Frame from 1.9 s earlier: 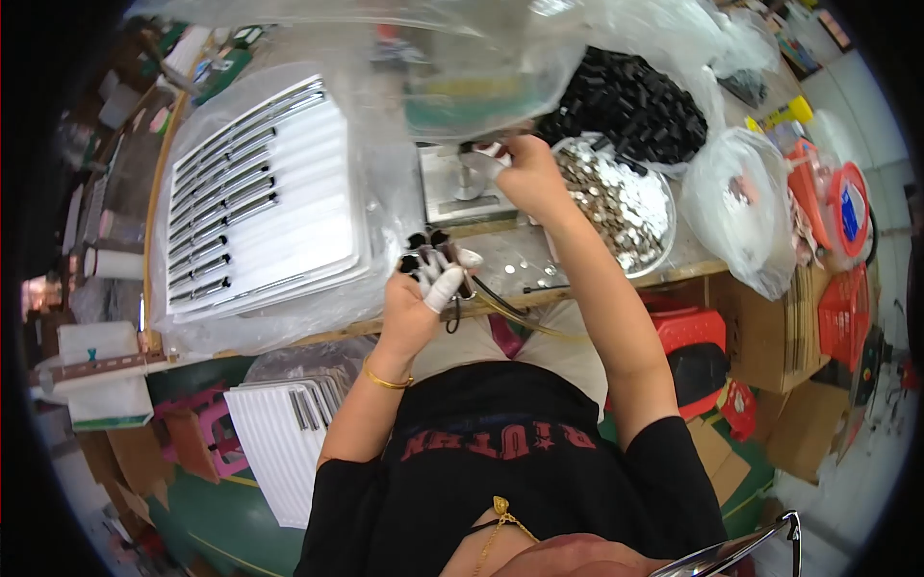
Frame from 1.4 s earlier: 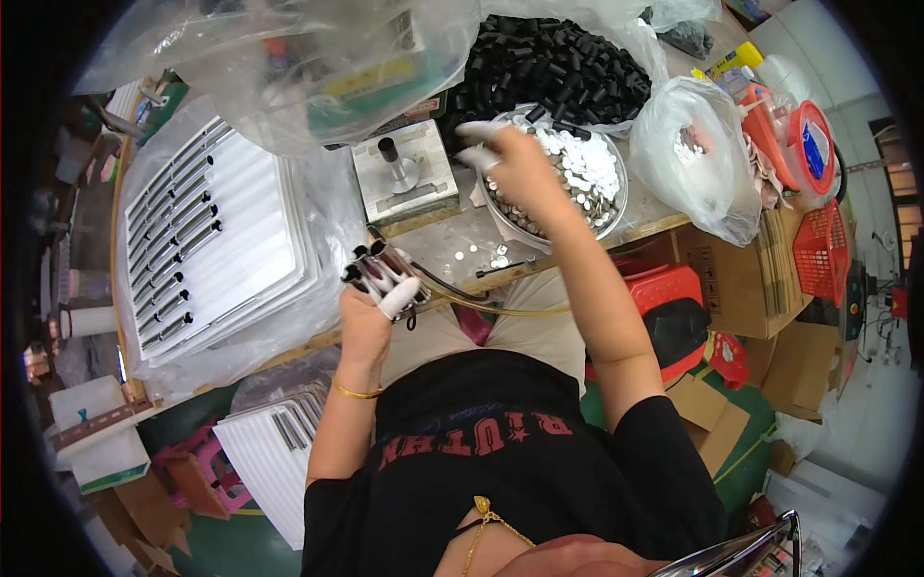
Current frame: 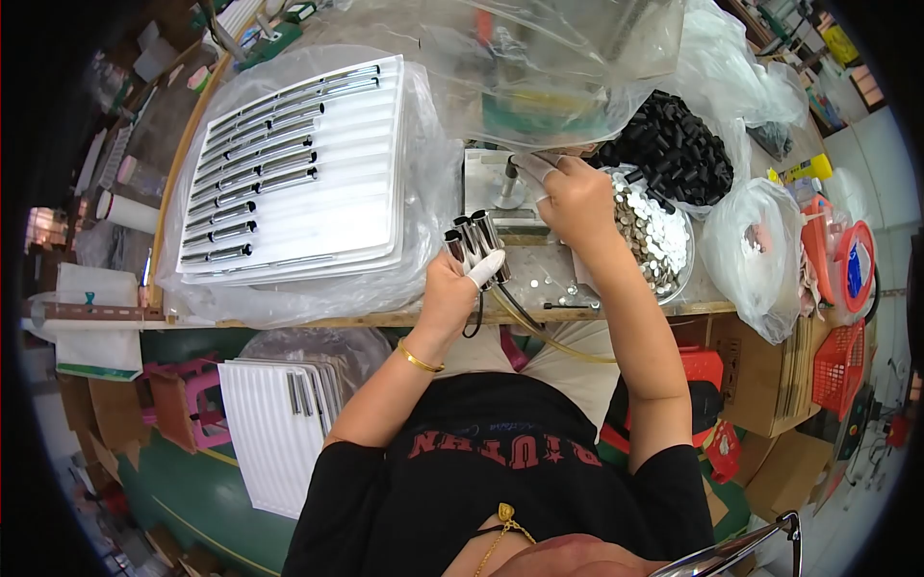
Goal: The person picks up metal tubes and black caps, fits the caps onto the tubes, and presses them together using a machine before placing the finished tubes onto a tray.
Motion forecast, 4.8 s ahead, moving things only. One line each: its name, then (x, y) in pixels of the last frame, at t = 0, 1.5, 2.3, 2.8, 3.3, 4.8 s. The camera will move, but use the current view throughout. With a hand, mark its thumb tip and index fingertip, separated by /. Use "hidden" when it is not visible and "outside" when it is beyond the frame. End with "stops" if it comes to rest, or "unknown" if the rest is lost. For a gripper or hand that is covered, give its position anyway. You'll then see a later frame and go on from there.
bunch of chrome tubes: (474, 241) (503, 216) (504, 224) (501, 227) (505, 195) (453, 255)
chrome tube: hidden (577, 165) (523, 173) (513, 173) (516, 175) hidden
left hand: (497, 258)/(496, 245) (486, 226)/(483, 218) (494, 226)/(490, 213) (473, 232)/(478, 208) (526, 195)/(517, 175) (487, 253)/(478, 239)
right hand: (541, 186)/(523, 158) (542, 182)/(546, 167) (519, 200)/(524, 176) (528, 189)/(541, 159) (512, 218)/(514, 187) (526, 207)/(529, 182)

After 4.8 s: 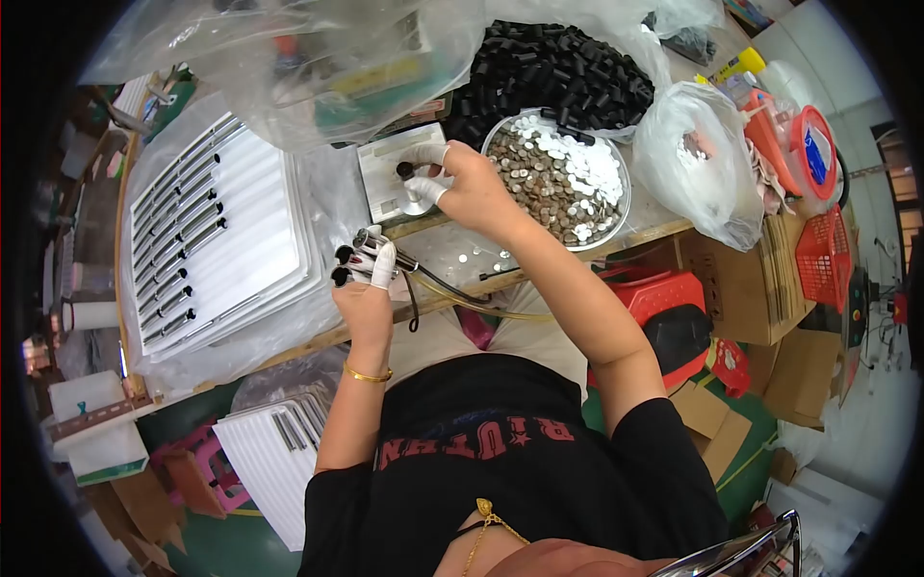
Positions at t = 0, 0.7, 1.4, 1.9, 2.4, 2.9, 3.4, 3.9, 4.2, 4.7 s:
bunch of chrome tubes: (358, 260) (366, 262) (387, 257) (377, 264) (375, 254) (398, 256) (400, 260) (390, 260) (373, 257) (365, 244)
chrome tube: hidden hidden hidden hidden hidden hidden (422, 212) (410, 156) (412, 159) (404, 150)
left hand: (390, 247)/(379, 235) (399, 253)/(386, 234) (416, 250)/(403, 236) (408, 258)/(401, 253) (407, 248)/(409, 242) (418, 260)/(400, 272) (414, 282)/(389, 281) (410, 264)/(405, 254) (397, 258)/(394, 241) (396, 240)/(393, 230)
right hand: (414, 188)/(410, 161) (556, 153)/(561, 148) (536, 165)/(538, 156) (401, 166)/(405, 156) (399, 166)/(403, 157) (407, 236)/(384, 219) (461, 197)/(434, 171) (403, 177)/(407, 152) (410, 186)/(412, 159) (403, 175)/(406, 142)

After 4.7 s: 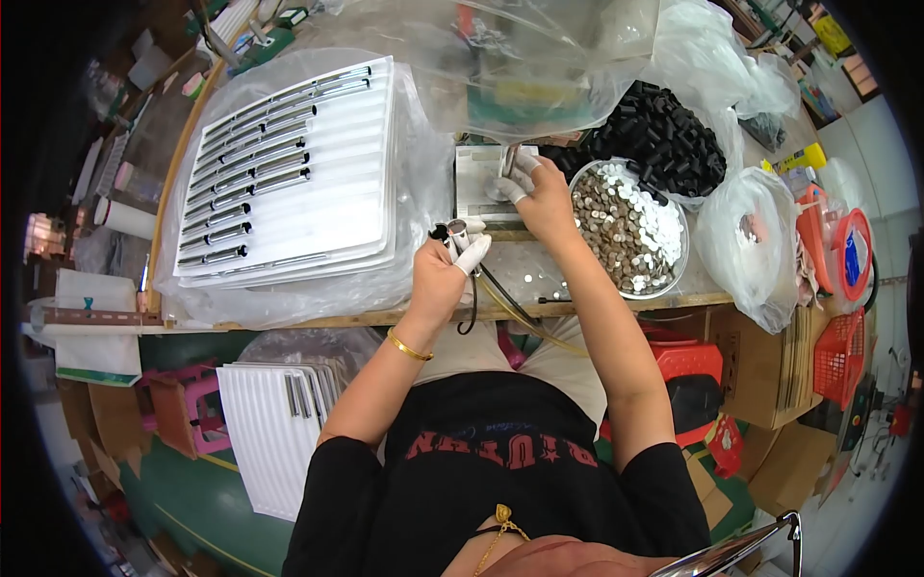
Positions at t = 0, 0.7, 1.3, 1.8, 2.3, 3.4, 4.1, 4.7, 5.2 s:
bunch of chrome tubes: (452, 238) (480, 192) (444, 251) (450, 257) (449, 256) (471, 262) (463, 263) (457, 264) (465, 258)
black cap: hidden hidden (638, 174) (532, 165) (505, 173) stops
left hand: (483, 243)/(481, 233) (512, 191)/(503, 171) (484, 242)/(468, 208) (482, 258)/(471, 227) (479, 259)/(471, 234) (500, 265)/(493, 242) unknown
right hand: (502, 185)/(511, 156) (509, 212)/(521, 176) (629, 180)/(639, 167) (529, 183)/(534, 156) (503, 187)/(506, 163) (655, 263)/(659, 258) (648, 253)/(651, 248) (646, 253)/(648, 246) (580, 206)/(581, 194)

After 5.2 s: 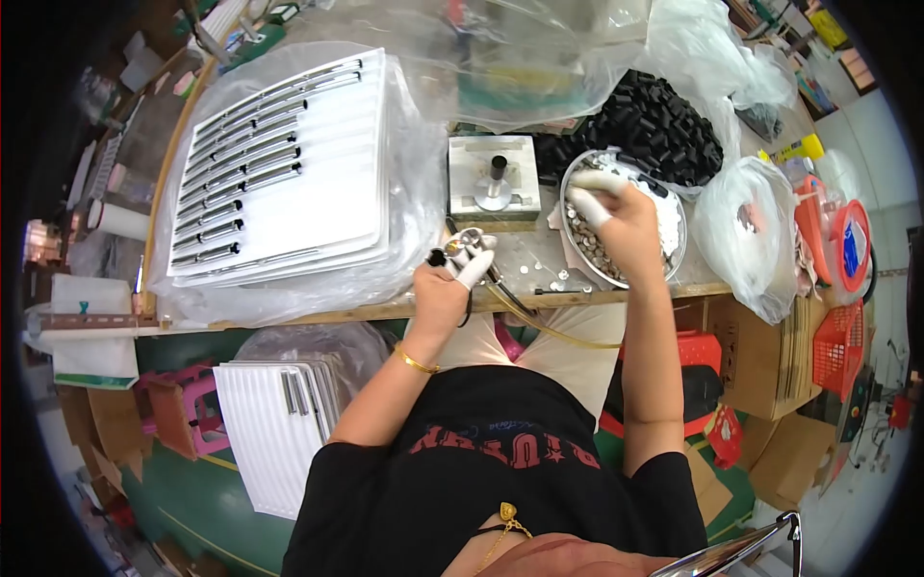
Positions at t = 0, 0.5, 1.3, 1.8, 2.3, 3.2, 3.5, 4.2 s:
bunch of chrome tubes: (459, 250) (450, 246) (490, 306) (472, 250) (465, 252) (438, 214) (474, 171) (284, 359)
chrome tube: hidden hidden (494, 274) (516, 149) (509, 157) (496, 163) hidden hidden
left hand: (486, 255)/(486, 250) (474, 254)/(474, 240) (509, 306)/(508, 290) (490, 242)/(488, 232) (472, 241)/(475, 230) (461, 212)/(449, 189) (494, 174)/(487, 155) (293, 370)/(287, 354)
right hand: (576, 195)/(576, 183) (500, 158)/(499, 152) (524, 272)/(510, 252) (501, 168)/(502, 144) (499, 180)/(495, 151) (516, 183)/(528, 150) (498, 191)/(508, 154) (544, 199)/(551, 171)

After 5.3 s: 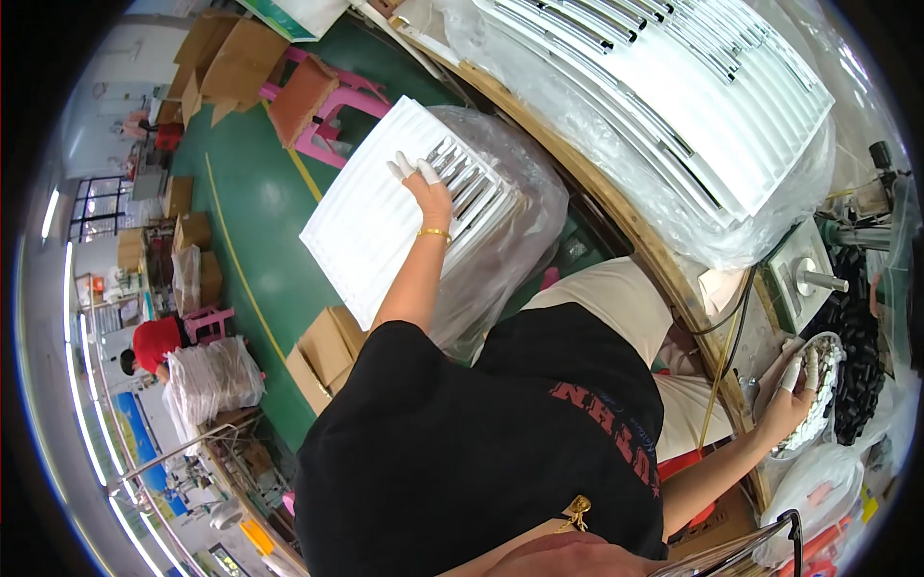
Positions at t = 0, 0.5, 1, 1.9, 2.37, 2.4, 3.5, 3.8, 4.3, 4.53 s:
bunch of chrome tubes: (556, 9) (556, 9) (570, 9) (548, 15) (708, 184) (717, 214) (740, 295) (718, 295) (742, 225) (749, 226)
black cap: hidden hidden hidden (823, 323) (857, 306) (856, 298) (834, 276) (832, 284) (832, 297) (832, 297)
left hand: (422, 162)/(400, 154) (480, 86)/(459, 54) (591, 16)/(646, 8) (558, 4)/outside (761, 261)/(780, 241) (764, 280)/(783, 259) (764, 366)/(768, 360) (745, 363)/(749, 359) (783, 296)/(784, 289) (788, 291)/(786, 288)
right hand: (797, 363)/(809, 351) (797, 369)/(814, 356) (806, 379)/(825, 372) (815, 328)/(827, 312) (849, 304)/(855, 293) (846, 300)/(852, 290) (825, 293)/(829, 278) (824, 303)/(828, 290) (787, 446)/(793, 442) (783, 442)/(790, 437)

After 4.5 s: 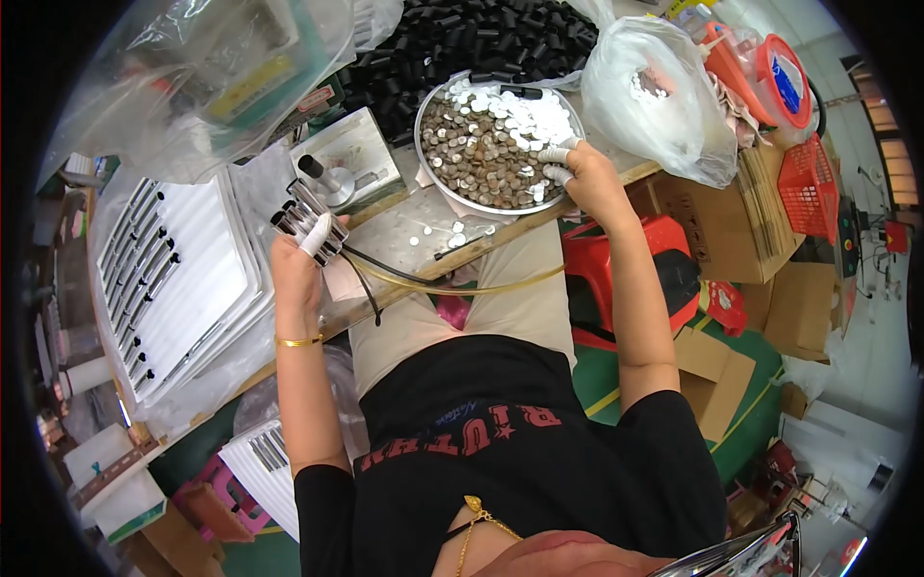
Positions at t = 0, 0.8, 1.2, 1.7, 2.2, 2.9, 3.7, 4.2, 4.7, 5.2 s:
bunch of chrome tubes: (306, 222) (310, 230) (292, 266) (300, 255) (295, 281) (299, 280) (291, 269) (308, 184) (249, 250) (308, 232)
chrome tube: hidden hidden hidden hidden (316, 143) (315, 157) (318, 164) (325, 157) hidden hidden
left hand: (325, 219)/(330, 213) (330, 230)/(334, 223) (309, 262)/(310, 246) (318, 253)/(321, 234) (298, 257)/(311, 235) (313, 259)/(318, 240) (320, 252)/(311, 236) (331, 180)/(312, 160) (280, 226)/(251, 216) (312, 221)/(317, 210)
right hand: (549, 170)/(545, 158) (417, 160)/(413, 141) (306, 164)/(303, 154) (316, 176)/(311, 154) (310, 181)/(309, 153) (323, 184)/(318, 161) (326, 187)/(332, 150) (348, 191)/(345, 155) (343, 107)/(329, 100) (306, 170)/(304, 142)

